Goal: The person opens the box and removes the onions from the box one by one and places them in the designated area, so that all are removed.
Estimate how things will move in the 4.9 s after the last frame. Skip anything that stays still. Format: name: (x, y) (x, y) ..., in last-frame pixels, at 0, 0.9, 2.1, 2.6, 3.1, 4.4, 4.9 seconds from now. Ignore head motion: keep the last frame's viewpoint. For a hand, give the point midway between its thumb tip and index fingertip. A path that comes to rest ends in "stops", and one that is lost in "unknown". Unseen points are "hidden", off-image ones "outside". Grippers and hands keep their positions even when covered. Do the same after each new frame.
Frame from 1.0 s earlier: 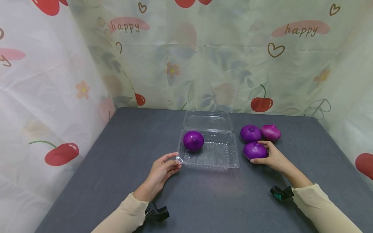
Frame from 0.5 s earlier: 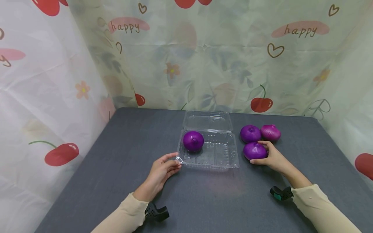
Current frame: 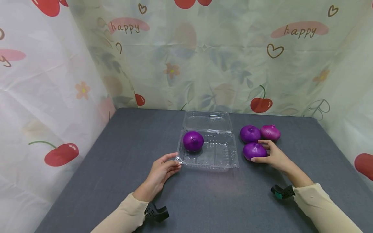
purple onion: (193, 141) (193, 141) (193, 144) (192, 148) (202, 137) (280, 131) (279, 145)
right hand: (253, 147) (215, 126) (191, 141) (190, 145) (200, 135) (277, 126) (275, 140)

